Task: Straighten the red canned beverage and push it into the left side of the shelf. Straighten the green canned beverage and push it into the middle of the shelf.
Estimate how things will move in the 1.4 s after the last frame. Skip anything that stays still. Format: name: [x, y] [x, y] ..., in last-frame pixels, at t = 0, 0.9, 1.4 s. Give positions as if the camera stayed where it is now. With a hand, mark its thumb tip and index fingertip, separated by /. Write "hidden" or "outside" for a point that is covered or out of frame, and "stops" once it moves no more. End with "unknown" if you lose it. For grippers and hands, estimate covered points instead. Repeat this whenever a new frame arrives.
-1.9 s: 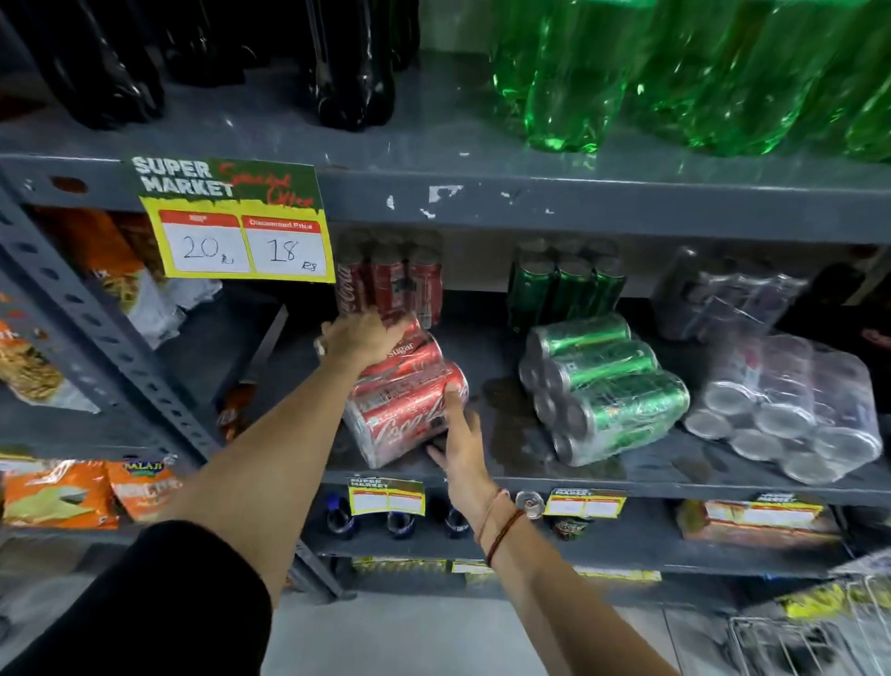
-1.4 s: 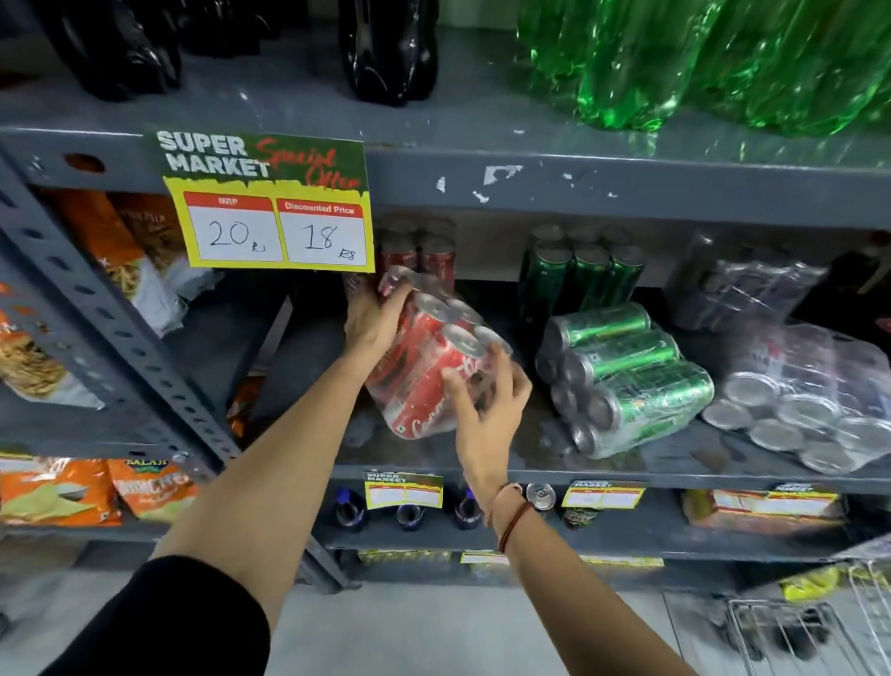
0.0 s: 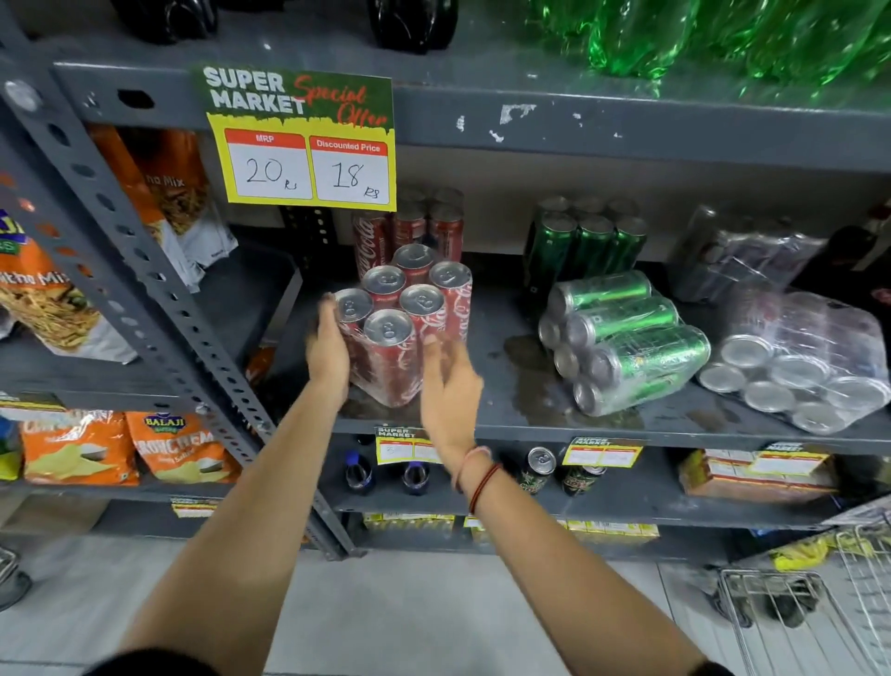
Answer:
red Coca-Cola can six-pack: [400, 323] [397, 320] [335, 327]
green can six-pack: [622, 343] [622, 343] [565, 334]
left hand: [330, 292]/[349, 308] [338, 292]/[362, 304] [455, 273]/[426, 245]
right hand: [428, 336]/[429, 333] [426, 318]/[463, 323] [605, 314]/[626, 312]

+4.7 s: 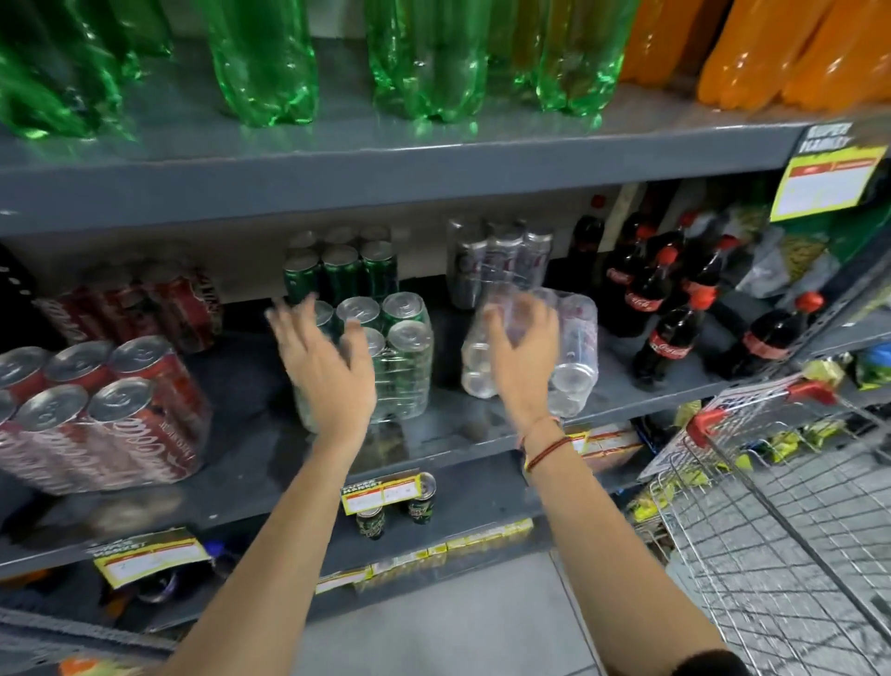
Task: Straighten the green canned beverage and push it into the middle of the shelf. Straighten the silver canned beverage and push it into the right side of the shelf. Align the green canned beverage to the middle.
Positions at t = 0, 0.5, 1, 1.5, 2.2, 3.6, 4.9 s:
silver Diet Coke can six-pack: [543, 351] [530, 344] [540, 326] [538, 331] [559, 334] [547, 323] [563, 352]
left hand: [349, 318]/[316, 297] [513, 306]/[483, 316] [508, 329]/[499, 308] [508, 371]/[470, 338] [548, 337]/[515, 333] [523, 385]/[475, 345] [527, 422]/[497, 379]
right hand: [490, 306]/[509, 299] [559, 319]/[573, 346] [564, 336]/[581, 309] [577, 357]/[604, 327] [627, 314]/[605, 316] [596, 326]/[606, 315] [592, 415]/[611, 373]

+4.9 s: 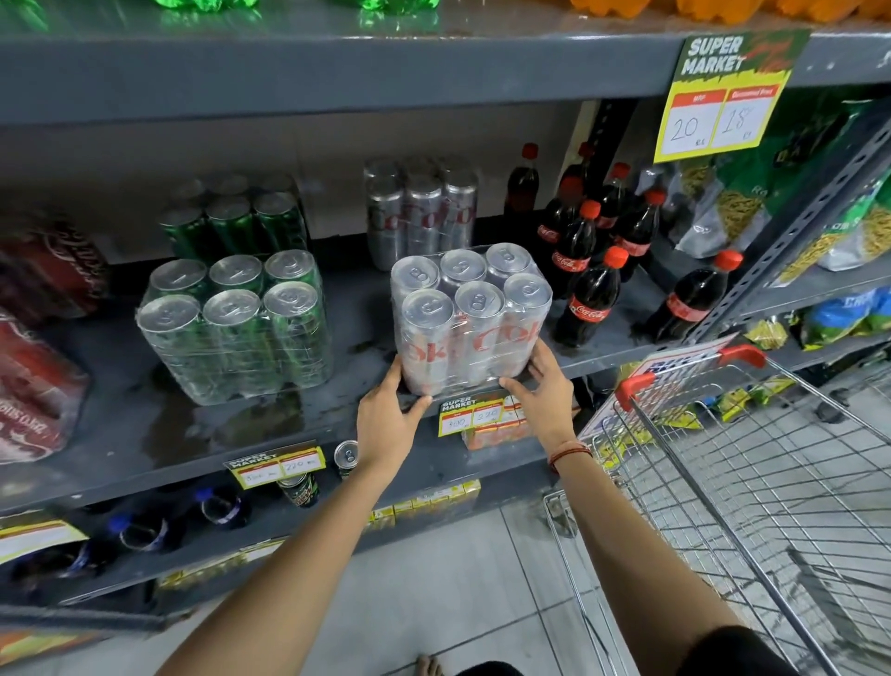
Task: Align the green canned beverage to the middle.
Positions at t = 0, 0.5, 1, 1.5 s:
green can six-pack: [237, 325] [237, 325] [243, 330] [238, 363]
left hand: [429, 394]/[400, 348] [237, 395]/[212, 393] [227, 411]/[184, 364] [212, 448]/[168, 395]
right hand: [502, 384]/[523, 340] [342, 398]/[366, 369] [302, 393]/[336, 336] [305, 429]/[333, 366]

